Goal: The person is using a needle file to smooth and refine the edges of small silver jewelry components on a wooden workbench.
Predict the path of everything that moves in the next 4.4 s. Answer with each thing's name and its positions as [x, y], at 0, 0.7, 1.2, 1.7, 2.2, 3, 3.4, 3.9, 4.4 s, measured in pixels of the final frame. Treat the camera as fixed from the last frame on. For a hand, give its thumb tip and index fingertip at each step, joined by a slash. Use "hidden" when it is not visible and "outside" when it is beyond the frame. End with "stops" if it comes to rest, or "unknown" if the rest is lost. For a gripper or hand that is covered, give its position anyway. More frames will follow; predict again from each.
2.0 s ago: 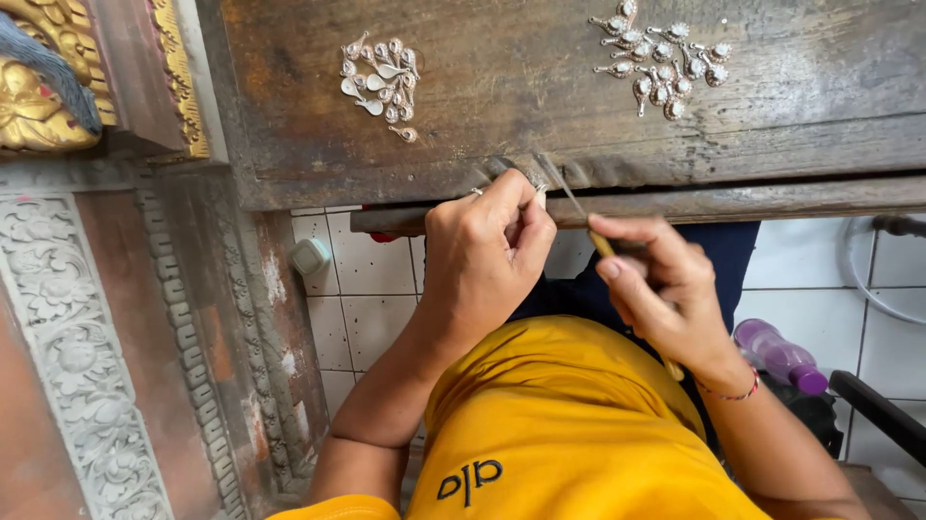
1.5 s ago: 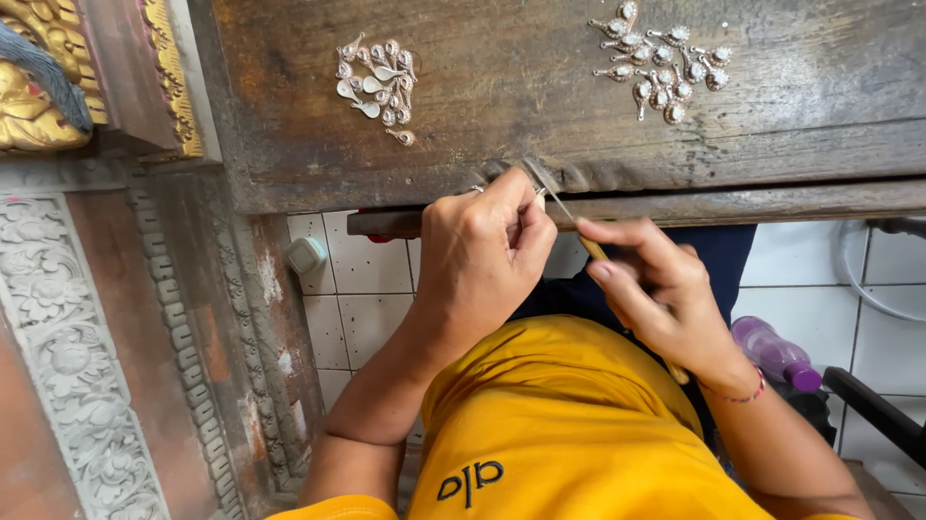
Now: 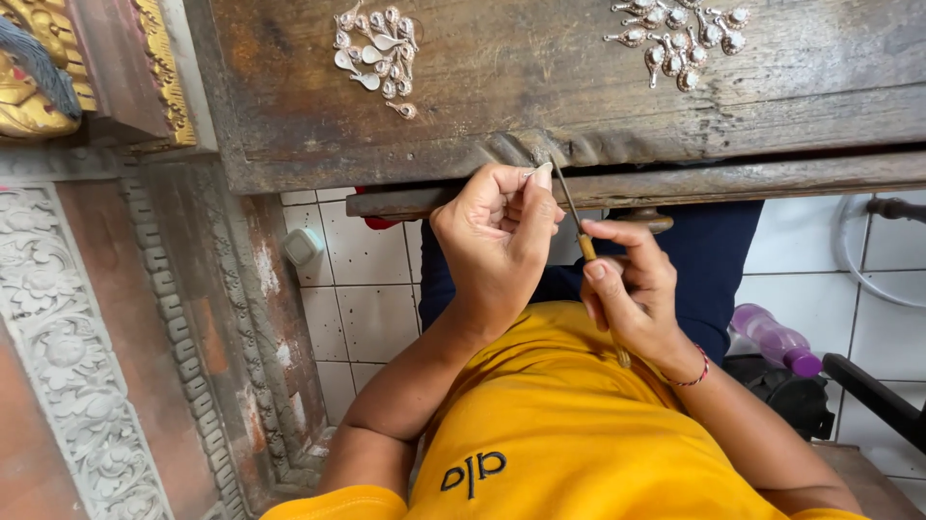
needle file with yellow handle: [586, 246] [576, 226] [576, 203] [629, 187] [653, 195] [664, 200] [620, 214] stops
silver teardrop jewelry piece: [546, 168] [543, 164] [539, 165] [569, 199] [581, 219] [601, 214] [545, 177] [555, 159] [555, 159]
left hand: [537, 176]/[546, 191] [534, 175]/[540, 197] [529, 176]/[535, 202] [561, 203]/[568, 233] [547, 216]/[579, 247] [588, 220]/[605, 208] [547, 193]/[567, 185] [559, 174]/[568, 166] [555, 169]/[570, 180]
right hand: [596, 264]/[587, 227] [578, 243]/[573, 205] [590, 244]/[579, 203] [585, 198]/[579, 177] [611, 213]/[605, 202] [608, 218]/[614, 202] [617, 231]/[630, 170] [629, 235]/[608, 201] [633, 241]/[617, 211]

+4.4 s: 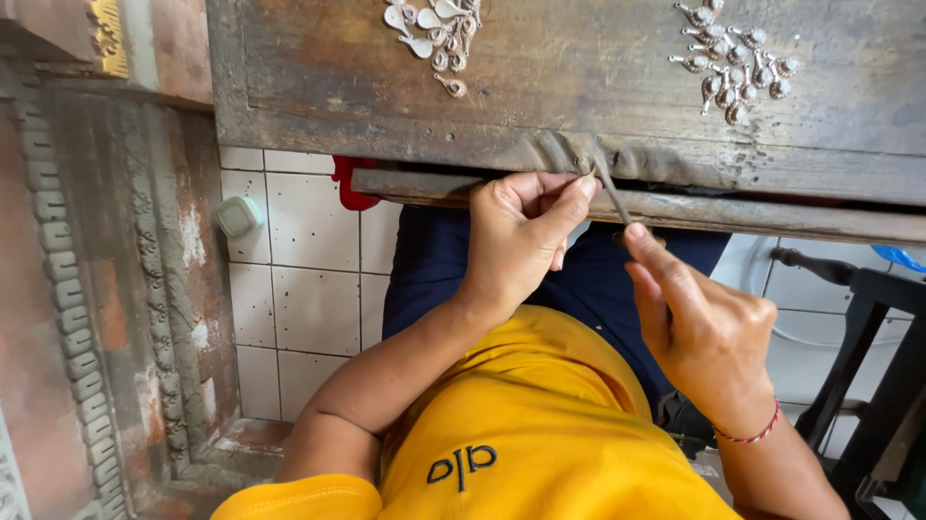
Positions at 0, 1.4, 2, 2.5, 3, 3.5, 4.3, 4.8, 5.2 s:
needle file with yellow handle: [635, 234] hidden [787, 263] [878, 108] [810, 101] [699, 224] [654, 211] [622, 259] [603, 222]
silver teardrop jewelry piece: [592, 173] [588, 59] stops
silver teardrop jewelry piece: [735, 113] [735, 113] [735, 113] [735, 113] [745, 120] [635, 235] [600, 233] [592, 183] [587, 187]
left hand: [589, 183]/[597, 196] [401, 7]/[444, 58] [555, 77]/[568, 67] [541, 36]/[508, 60] [514, 104]/[509, 131] [626, 239]/[624, 234] [590, 238]/[589, 232] [573, 187]/[581, 191] [574, 185]/[580, 202]

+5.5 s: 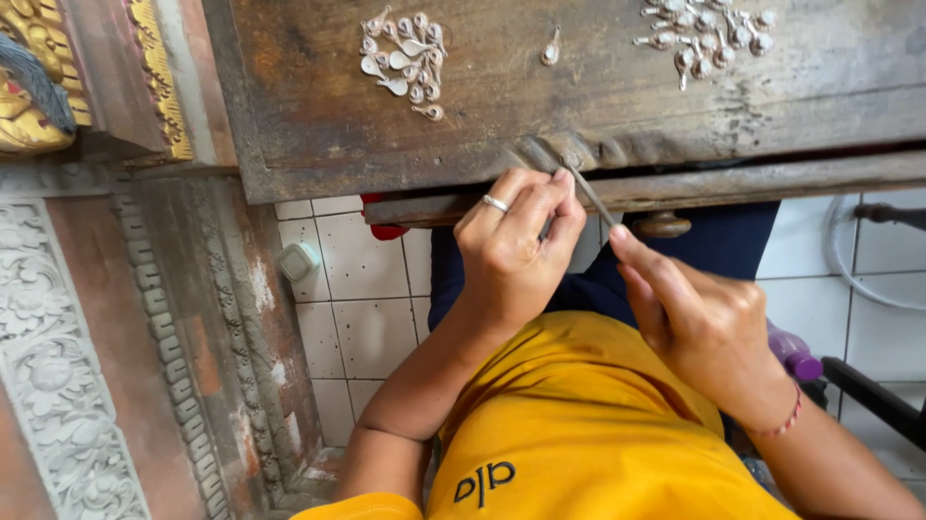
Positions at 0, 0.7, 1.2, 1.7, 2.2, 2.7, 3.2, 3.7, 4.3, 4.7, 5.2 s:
needle file with yellow handle: [622, 238] [622, 232] [613, 216] [645, 235] [602, 203] [616, 218] [643, 227] [643, 230] [632, 230] [634, 231] [629, 225]
right hand: [630, 263]/[615, 233] [632, 256]/[618, 226] [626, 245]/[609, 216] [654, 263]/[648, 230] [617, 226]/[600, 197] [634, 245]/[615, 217] [654, 241]/[632, 204] [646, 246]/[625, 212] [648, 252]/[626, 222] [648, 258]/[628, 229] [641, 248]/[621, 217]

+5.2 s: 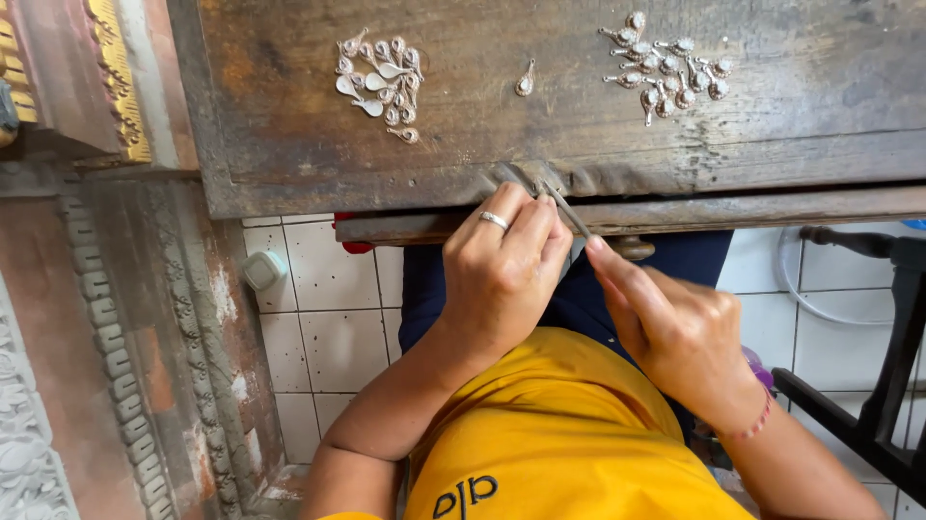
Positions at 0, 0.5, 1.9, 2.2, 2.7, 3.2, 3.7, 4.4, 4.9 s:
needle file with yellow handle: [598, 247] [617, 200] [595, 262] [573, 217] [633, 213] [573, 218] [586, 224] [569, 209] [581, 186]
silver teardrop jewelry piece: [544, 195] [560, 222] [543, 197] stops
left hand: [535, 200]/[541, 231] [549, 230]/[548, 239] [529, 206]/[531, 234] stops
right hand: [609, 269]/[591, 239] [578, 212]/[574, 204] [599, 293]/[587, 253] [588, 254]/[571, 220] [622, 241]/[623, 201] [593, 244]/[572, 215] [602, 252]/[584, 223] [589, 246]/[568, 216] [604, 227]/[592, 185]

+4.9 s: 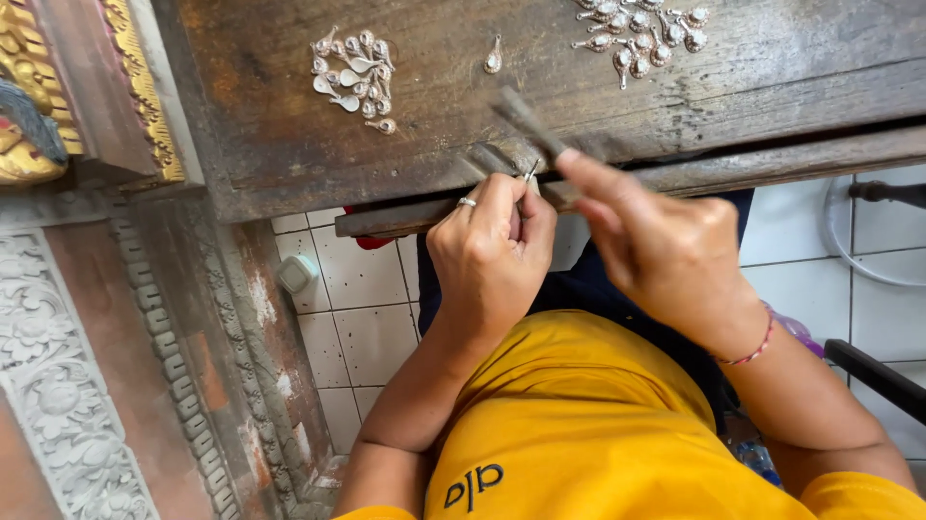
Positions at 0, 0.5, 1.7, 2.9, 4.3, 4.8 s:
needle file with yellow handle: [570, 162] [606, 230] [576, 204] [560, 200] [584, 185] [583, 207]
silver teardrop jewelry piece: [531, 173] [533, 177] [531, 180] [528, 178] [539, 205] [530, 183]
left hand: [516, 190]/[521, 212] [522, 188]/[521, 213] [516, 192]/[522, 215] [515, 191]/[523, 214] [536, 216]/[532, 227] [522, 189]/[530, 206]
right hand: [598, 202]/[580, 159] [624, 253]/[604, 224] [604, 237]/[576, 206] [584, 238]/[565, 203] [562, 202]/[566, 203] [574, 231]/[585, 171]

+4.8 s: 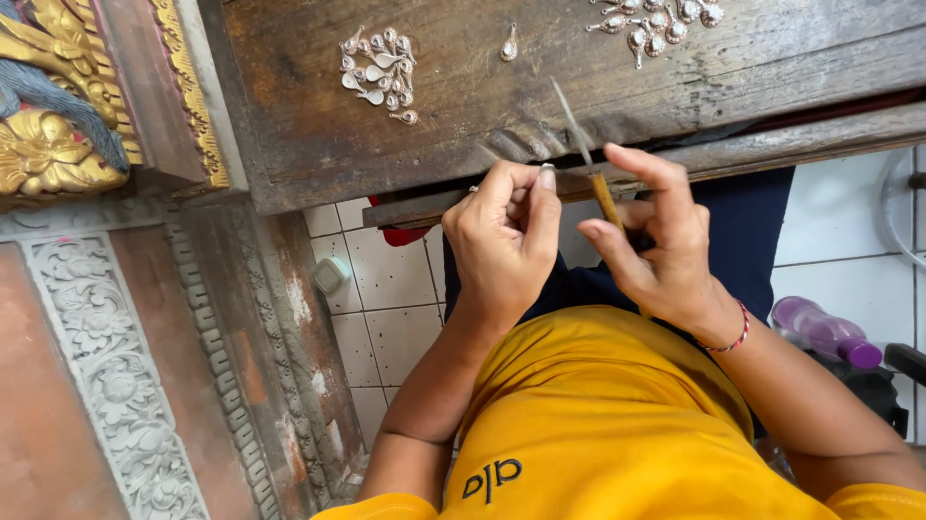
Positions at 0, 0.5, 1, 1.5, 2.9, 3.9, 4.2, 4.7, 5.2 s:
needle file with yellow handle: [602, 192] [598, 242] [585, 248] [607, 233] [610, 158] [588, 209] [613, 213] [580, 191] [583, 198]
silver teardrop jewelry piece: [547, 168] [549, 160] [553, 160] [554, 159] [562, 189] [550, 164] stops
left hand: [539, 173]/[548, 191] [541, 164]/[548, 195] [541, 167]/[548, 198] [544, 171]/[543, 199] [557, 200]/[560, 207] [544, 168]/[552, 200] [542, 168]/[552, 197] [550, 175]/[542, 208] [540, 171]/[547, 203]
right hand: [594, 217]/[604, 156] [611, 257]/[594, 224] [588, 258]/[581, 222] [618, 250]/[601, 214] [577, 182]/[579, 188] [595, 236]/[585, 201] [619, 228]/[602, 189] [593, 216]/[570, 172] [586, 217]/[565, 179]

